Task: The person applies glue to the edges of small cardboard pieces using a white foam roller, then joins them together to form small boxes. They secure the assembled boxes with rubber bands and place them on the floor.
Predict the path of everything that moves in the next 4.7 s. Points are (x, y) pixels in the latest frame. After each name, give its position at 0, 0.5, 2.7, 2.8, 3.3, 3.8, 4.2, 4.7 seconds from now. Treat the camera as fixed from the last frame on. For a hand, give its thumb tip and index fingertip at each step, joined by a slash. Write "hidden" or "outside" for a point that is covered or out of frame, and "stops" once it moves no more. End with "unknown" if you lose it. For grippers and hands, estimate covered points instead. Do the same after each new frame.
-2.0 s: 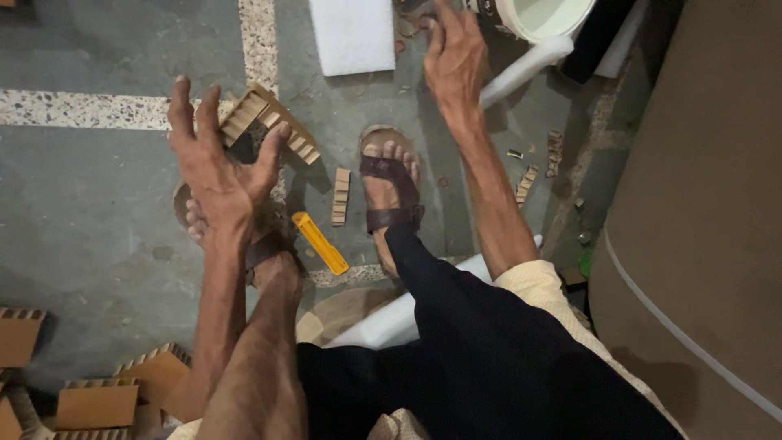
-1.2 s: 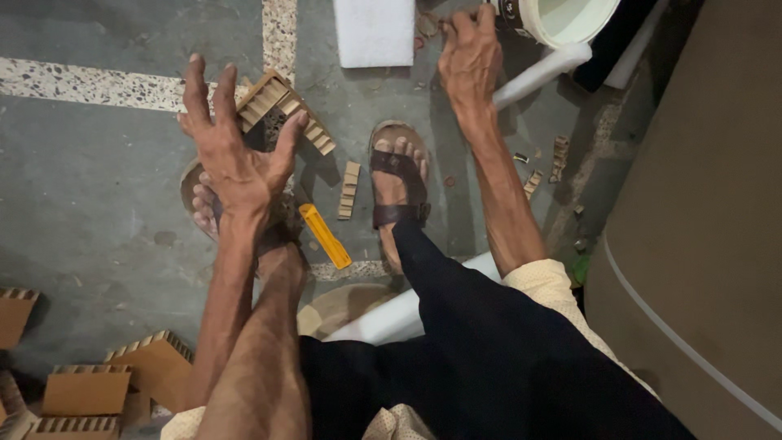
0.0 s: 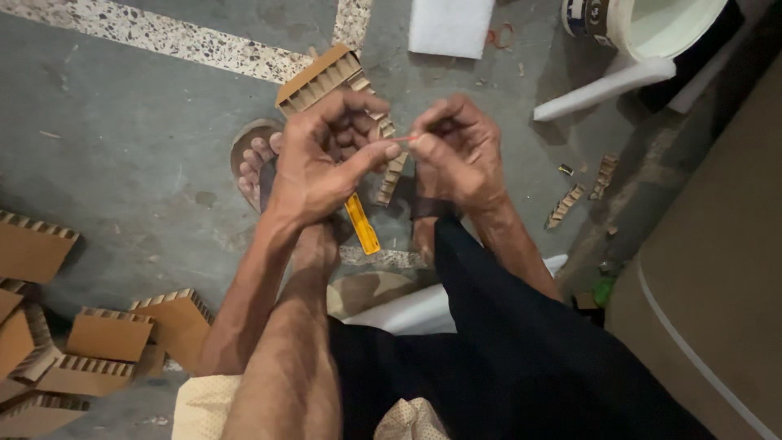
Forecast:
folding honeycomb cardboard piece: hidden hidden hidden outside (345, 87) (342, 86) (351, 88) (344, 87)
red rubber band: (404, 139) (345, 148) hidden hidden hidden hidden hidden hidden
yellow rubber band: hidden hidden hidden hidden hidden (504, 42) (501, 37) (506, 71)
left hand: (392, 145)/(387, 112) (273, 126)/(275, 57) unknown
right hand: (422, 140)/(427, 124) (394, 145)/(399, 69) (397, 19)/outside (371, 44)/outside (370, 135)/(379, 99) (380, 135)/(388, 101) (501, 37)/(509, 44) (502, 63)/(501, 63)

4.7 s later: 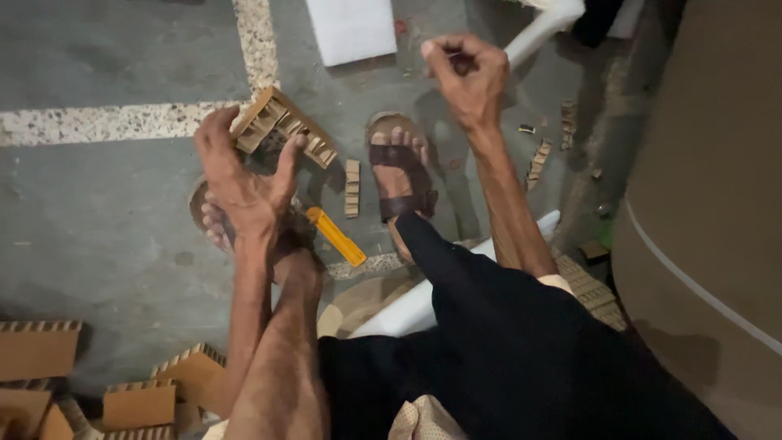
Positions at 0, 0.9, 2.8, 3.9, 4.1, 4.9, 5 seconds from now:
folding honeycomb cardboard piece: hidden hidden hidden outside outside (255, 92) (254, 93)
yellow rubber band: (426, 59) (301, 182) hidden hidden hidden hidden hidden
left hand: (300, 136)/(237, 110) (215, 190)/(206, 107) (214, 147)/(208, 140) outside (124, 15)/outside (251, 130)/(225, 105) (252, 126)/(225, 103)
right hand: (426, 51)/(426, 50) (375, 152)/(353, 107) unknown

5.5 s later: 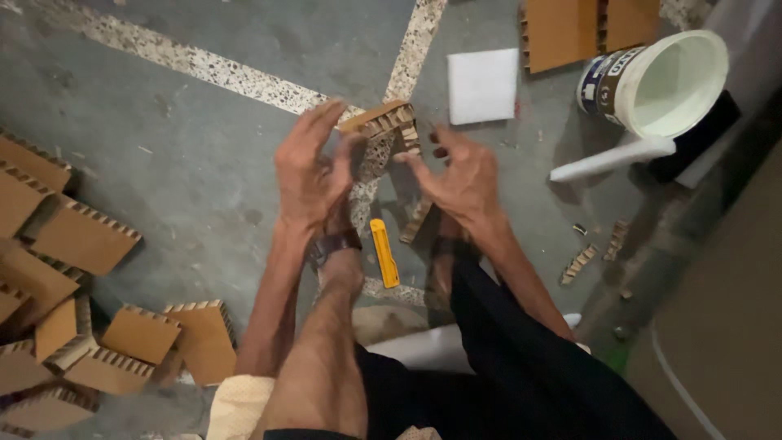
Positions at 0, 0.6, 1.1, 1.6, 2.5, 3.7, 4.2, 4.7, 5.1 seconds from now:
folding honeycomb cardboard piece: (385, 122) (379, 123) (379, 123) (379, 123) (400, 143) (401, 145) (401, 144) (400, 145) (392, 103)
yellow rubber band: hidden (385, 148) (382, 143) (371, 178) (399, 165) (397, 169) (398, 168) (393, 170) hidden
left hand: (349, 139)/(343, 108) (341, 168)/(353, 156) (335, 158)/(345, 134) (323, 149)/(338, 85) (388, 164)/(371, 142) (379, 164)/(366, 155) (379, 164)/(364, 155) (376, 170)/(362, 160) (367, 118)/(353, 102)
right hand: (402, 158)/(427, 128) (449, 147)/(441, 153) (458, 159)/(434, 124) (410, 190)/(417, 89) (409, 156)/(415, 151) (411, 157)/(416, 156) (410, 158)/(416, 155) (410, 161)/(416, 155) (403, 110)/(413, 103)

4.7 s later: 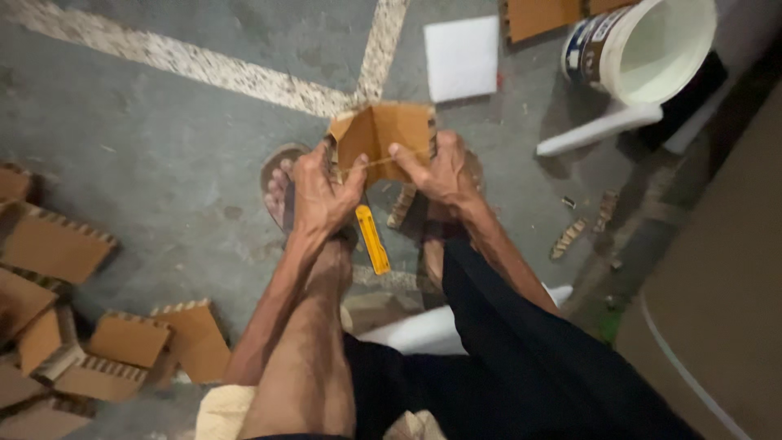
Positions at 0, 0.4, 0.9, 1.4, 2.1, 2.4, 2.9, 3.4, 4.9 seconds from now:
folding honeycomb cardboard piece: (382, 138) (373, 91) (373, 15) (376, 87) hidden hidden hidden hidden hidden
folding honeycomb cardboard piece: (556, 16) (556, 16) (556, 16) (556, 16) (556, 16) (556, 16) outside (315, 73) (297, 49)
left hand: (361, 162)/(346, 152) (348, 107)/(334, 91) (345, 34)/outside (343, 78)/(336, 54) unknown
right hand: (396, 151)/(402, 144) (386, 98)/(397, 90) (391, 18)/(399, 3) (391, 94)/(395, 64) (414, 158)/(408, 149) (517, 38)/(532, 14) (531, 10)/outside (361, 71)/(370, 6) (323, 62)/(313, 26)

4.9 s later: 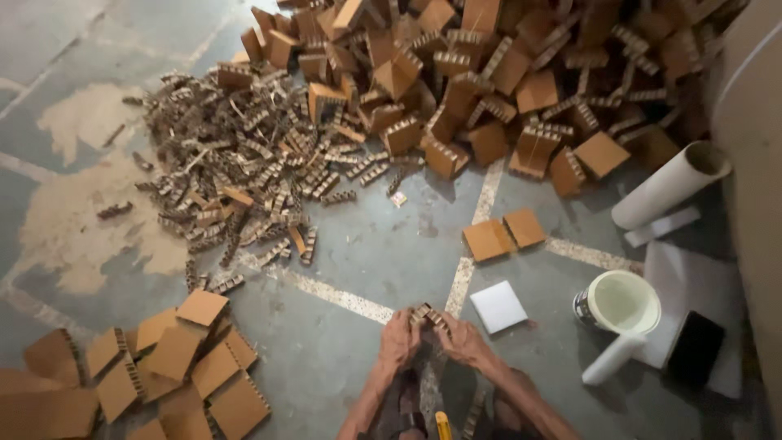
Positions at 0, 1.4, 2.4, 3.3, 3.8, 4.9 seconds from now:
folding honeycomb cardboard piece: (426, 317) (439, 351) (436, 354) (436, 354) (452, 364) (495, 350)
red rubber band: hidden (573, 364) (525, 375) (436, 388) (454, 364) hidden
left hand: (418, 319)/(413, 307) (448, 348)/(429, 332) (456, 349)/(432, 316) (394, 371)/(410, 327) (438, 357)/(429, 345) (453, 388)/(437, 358)
right hand: (439, 327)/(436, 308) (572, 359)/(576, 352) (532, 367)/(530, 370) (467, 393)/(463, 334) (466, 375)/(472, 360) (518, 315)/(526, 318)

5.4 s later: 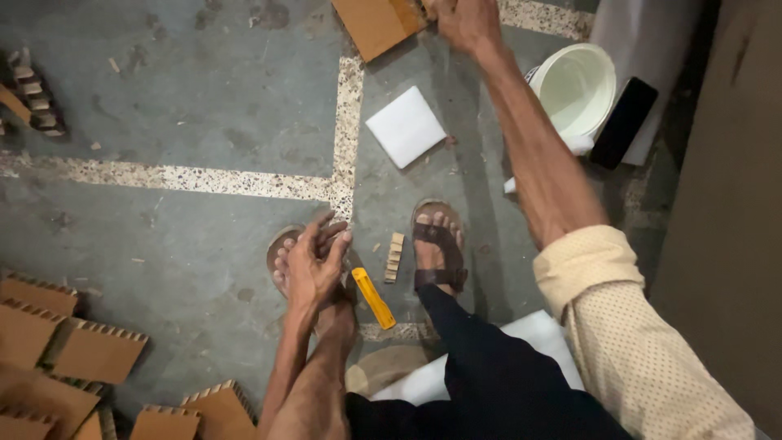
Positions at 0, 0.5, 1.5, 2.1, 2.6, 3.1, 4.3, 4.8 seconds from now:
folding honeycomb cardboard piece: (405, 24) (396, 33) (341, 181) (340, 184) (332, 191) (332, 191) (347, 184) (346, 187)
red rubber band: (451, 142) (451, 142) (451, 142) (456, 147) (416, 208) (387, 230) (341, 197) (338, 196)
left hand: (346, 238)/(333, 215) (332, 222)/(306, 190) (324, 187)/(314, 162) (358, 193)/(311, 159) (367, 217)/(328, 182) (307, 237)/(319, 206) (337, 203)/(321, 186) (341, 210)/(312, 184)

